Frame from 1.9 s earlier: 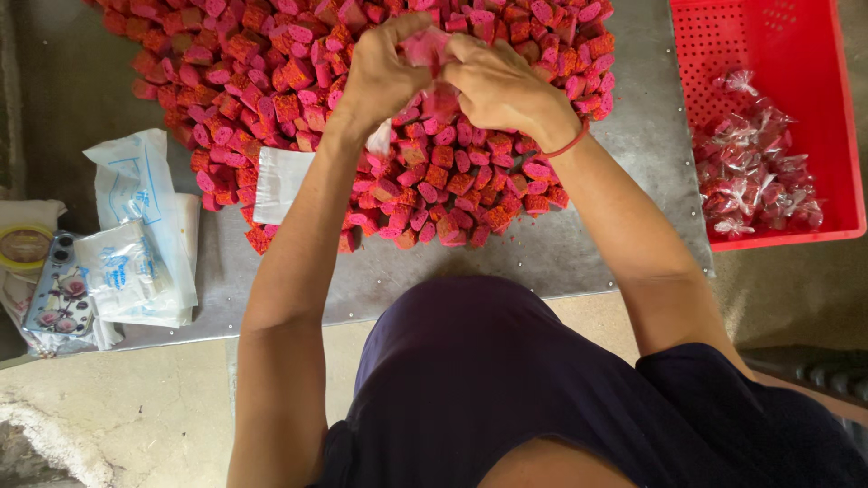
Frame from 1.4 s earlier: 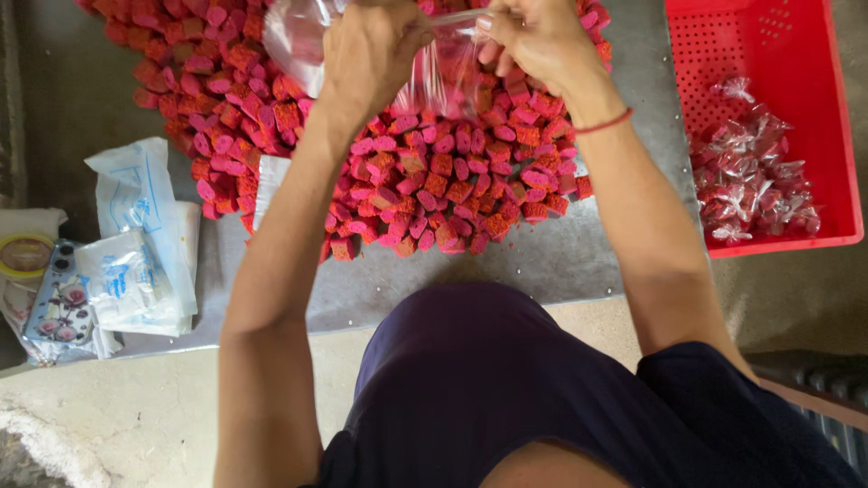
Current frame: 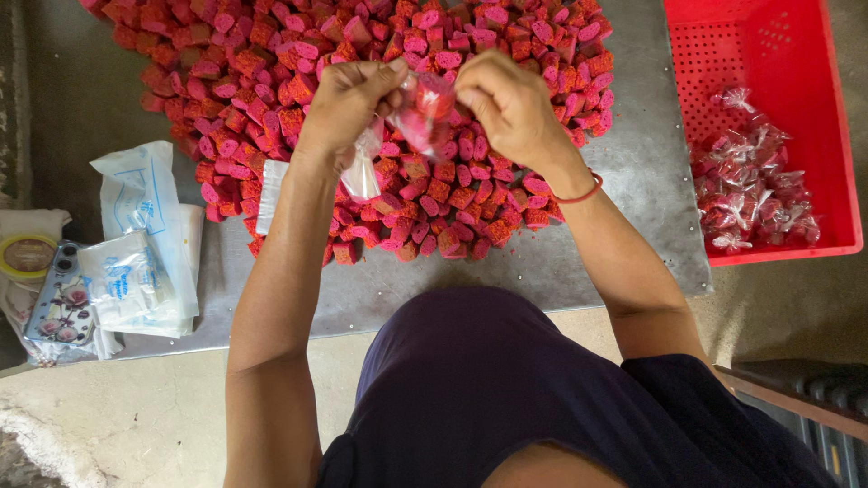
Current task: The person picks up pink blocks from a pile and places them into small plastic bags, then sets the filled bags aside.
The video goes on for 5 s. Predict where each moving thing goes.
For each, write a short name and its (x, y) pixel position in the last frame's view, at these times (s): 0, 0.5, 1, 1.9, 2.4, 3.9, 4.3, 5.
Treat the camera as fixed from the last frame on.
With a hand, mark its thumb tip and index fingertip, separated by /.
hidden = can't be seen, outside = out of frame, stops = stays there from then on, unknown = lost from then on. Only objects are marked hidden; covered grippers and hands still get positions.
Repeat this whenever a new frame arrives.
small clear plastic bag of pink blocks: (425, 111) (451, 130) (419, 83) (447, 132) (451, 120) (419, 131) (446, 168) (428, 146)
bunch of empty clear plastic bags: (361, 165) (386, 193) (431, 204) (429, 223) (327, 113) (289, 142) (370, 213) (335, 164)
left hand: (402, 64)/(410, 87) (399, 87)/(423, 92) (426, 130)/(436, 146) (466, 148)/(460, 116) (455, 134)/(439, 96) (397, 81)/(397, 99) (429, 131)/(437, 145) (427, 132)/(422, 132)
right hand: (468, 85)/(469, 82) (466, 78)/(459, 79) (477, 59)/(473, 62) (465, 58)/(462, 61) (482, 66)/(479, 73) (454, 127)/(443, 125) (446, 106)/(439, 100) (437, 147)/(428, 130)

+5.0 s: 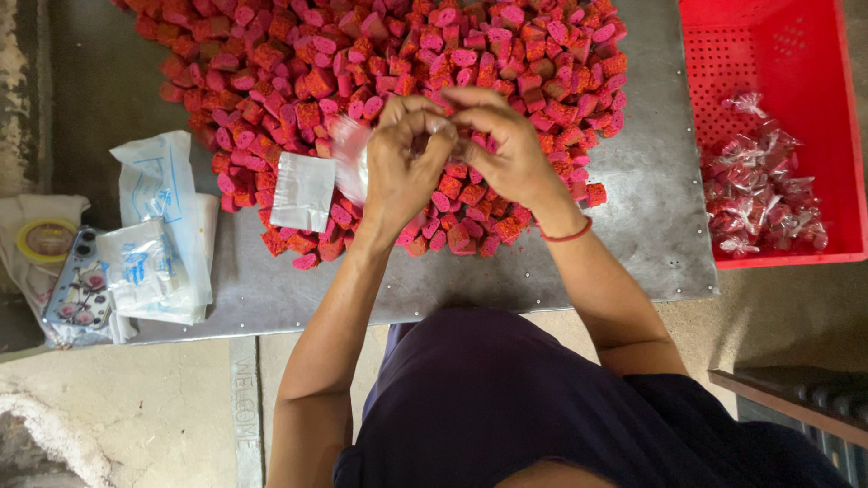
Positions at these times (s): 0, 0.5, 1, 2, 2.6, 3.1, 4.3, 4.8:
small clear plastic bag of pink blocks: (445, 142) (483, 185) (538, 209) (496, 161) (454, 168) (816, 159) hidden hidden
bunch of empty clear plastic bags: (350, 157) (443, 243) (409, 224) (403, 155) (364, 184) (434, 169) (399, 241) (363, 245)
small clear plastic bag: hidden hidden hidden hidden hidden hidden (418, 179) (350, 169)
left hand: (445, 127)/(440, 127) (481, 173)/(494, 170) (423, 137)/(429, 141) (493, 150)/(496, 144) (434, 146)/(430, 138) (453, 150)/(456, 130) (389, 171)/(388, 165) (343, 175)/(337, 154)
right hand: (454, 143)/(445, 126) (493, 174)/(492, 149) (588, 203)/(581, 204) (518, 149)/(519, 143) (492, 160)/(491, 163) (606, 137)/(604, 123) (446, 152)/(455, 140) (443, 174)/(441, 119)

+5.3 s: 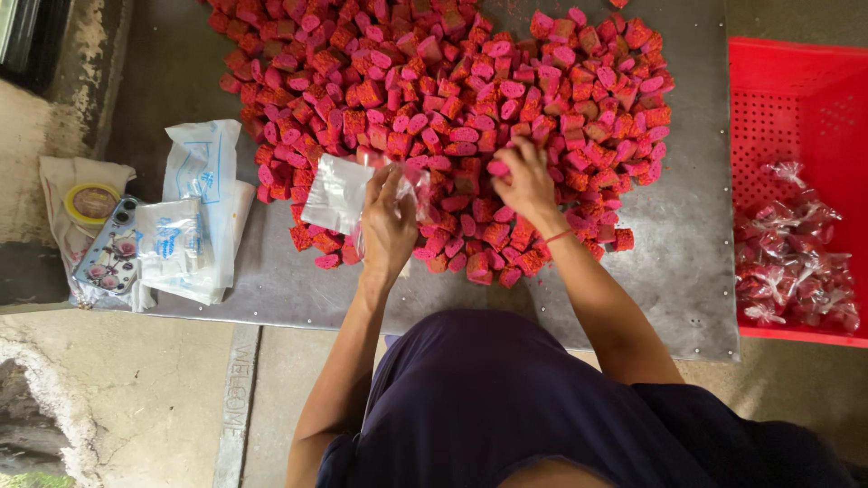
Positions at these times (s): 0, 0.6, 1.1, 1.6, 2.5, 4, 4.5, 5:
bunch of empty clear plastic bags: (361, 237) (371, 127) (410, 129) (409, 178) (449, 202) (419, 172) (467, 243) (518, 209)
small clear plastic bag: (408, 190) (445, 135) (476, 127) (498, 140) (536, 155) (510, 178) (541, 205) (799, 189)
handful of pink blocks: (505, 163) (547, 145) (529, 159) (498, 142) hidden hidden hidden hidden
left hand: (403, 195)/(396, 165) (435, 154)/(439, 112) (469, 156)/(490, 110) (485, 154)/(495, 109) (489, 136)/(488, 133) (509, 165)/(505, 164) (520, 182)/(520, 175) (533, 185)/(543, 166)
right hand: (497, 182)/(499, 156) (564, 134)/(551, 113) (547, 143)/(525, 133) (518, 147)/(503, 127) (546, 140)/(541, 126) (537, 178)/(535, 178) (571, 207)/(570, 204) (580, 194)/(584, 168)

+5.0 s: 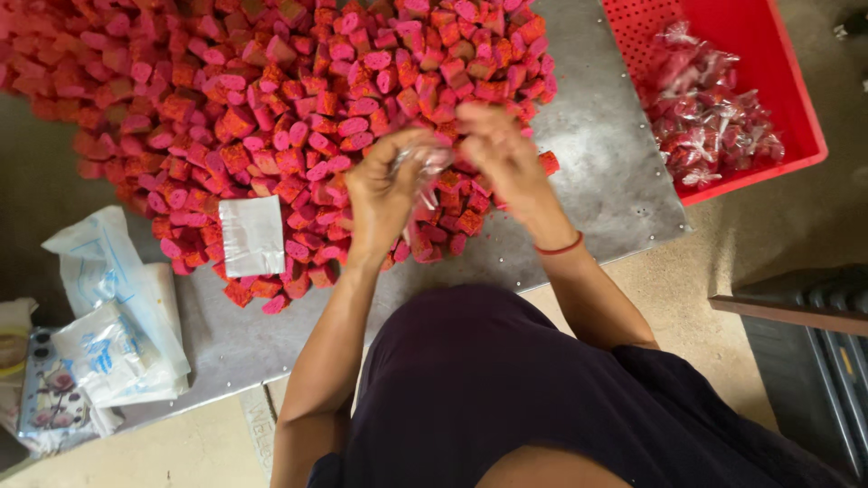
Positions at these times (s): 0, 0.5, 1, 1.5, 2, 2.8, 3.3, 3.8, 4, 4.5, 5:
bunch of empty clear plastic bags: (418, 183) (385, 243) (352, 258) (309, 228) (279, 188) (284, 167) (249, 158) (285, 172) (301, 203) (319, 193) (317, 214)
small clear plastic bag: hidden (421, 181) (361, 177) (362, 187) (345, 149) (360, 137) (336, 127) (363, 148) (371, 144) (379, 141) (380, 138)
handful of pink blocks: hidden hidden hidden (476, 63) (449, 106) (433, 122) (442, 125) (408, 121) (407, 127) (414, 139) (382, 139)
left hand: (422, 153)/(423, 129) (384, 161)/(383, 166) (340, 186)/(336, 186) (347, 198)/(349, 165) (351, 157)/(327, 111) (388, 144)/(351, 88) (341, 134)/(335, 79) (366, 149)/(359, 97) (362, 144)/(354, 97) (374, 156)/(361, 102) (387, 157)/(364, 107)
right hand: (472, 143)/(467, 114) (442, 142)/(456, 121) (456, 102)/(473, 64) (453, 87)/(467, 64) (471, 63)/(439, 77) (461, 58)/(388, 93) (464, 67)/(407, 93) (392, 77)/(375, 106) (383, 81)/(369, 99) (386, 100)/(377, 117) (391, 85)/(378, 117)

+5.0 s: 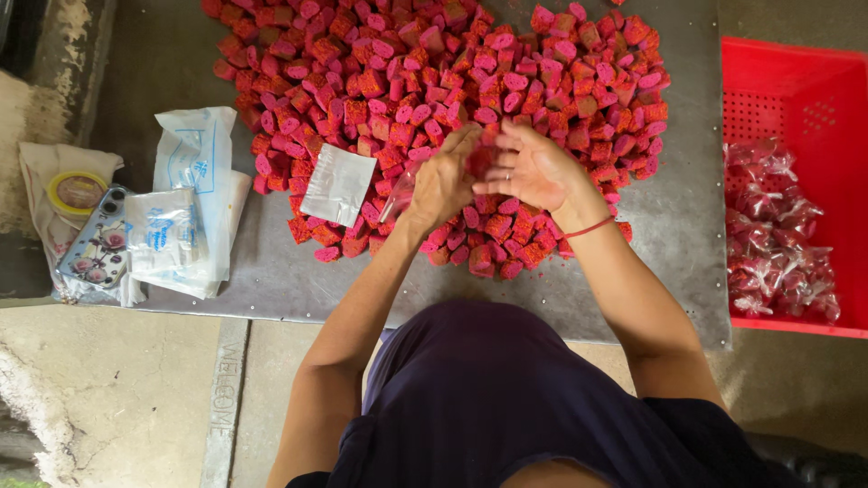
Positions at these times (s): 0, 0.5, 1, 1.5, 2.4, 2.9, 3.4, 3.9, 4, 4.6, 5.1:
bunch of empty clear plastic bags: (395, 201) (376, 132) (401, 177) (422, 216) (450, 243) hidden hidden hidden hidden hidden hidden
small clear plastic bag: (479, 160) (496, 176) (507, 158) (495, 192) (498, 196) (706, 180) hidden hidden hidden hidden hidden
small clear plastic bag: hidden hidden hidden hidden hidden (459, 234) (535, 216) (515, 187) (487, 207) (440, 158) (449, 154)
left hand: (476, 179)/(478, 129) (482, 161)/(486, 127) (480, 125)/(474, 117) (495, 165)/(493, 179) (502, 170)/(505, 176) (475, 200)/(486, 145) (528, 185)/(530, 123) (490, 188)/(488, 192) (480, 200)/(481, 202) (450, 176)/(442, 130) (462, 176)/(453, 133)
right hand: (511, 121)/(484, 142) (526, 153)/(538, 151) (540, 123)/(540, 130) (500, 151)/(498, 147) (518, 177)/(515, 166) (743, 204)/(748, 194) (549, 193)/(545, 196) (515, 193)/(534, 187) (500, 209)/(511, 204) (548, 224)/(572, 201) (558, 212)/(568, 202)

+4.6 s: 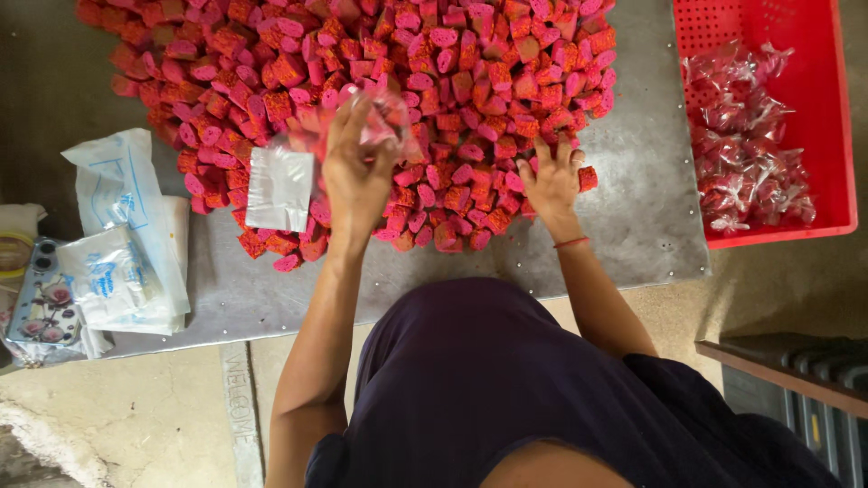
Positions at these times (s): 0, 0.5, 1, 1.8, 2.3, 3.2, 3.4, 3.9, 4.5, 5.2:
small clear plastic bag: (373, 125) (383, 118) (380, 116) (375, 121) (439, 119) (420, 106) (419, 104) (430, 93) (419, 78) (389, 35)
handful of pink blocks: hidden hidden (535, 104) (465, 91) (441, 72) (431, 89) hidden hidden hidden hidden
left hand: (390, 142)/(366, 93) (403, 140)/(382, 93) (392, 128)/(373, 80) (455, 122)/(425, 57) (440, 112)/(414, 62) (442, 117)/(420, 71) (433, 112)/(412, 67) (426, 111)/(407, 68) (419, 96)/(399, 44) (381, 29)/outside
right hand: (516, 166)/(537, 136) (525, 150)/(533, 138) (571, 81)/(538, 74) (468, 67)/(455, 44) (427, 77)/(428, 45) (430, 78)/(421, 74) (430, 79)/(425, 57) (430, 61)/(434, 60) (433, 76)/(426, 54) (414, 70)/(413, 51)

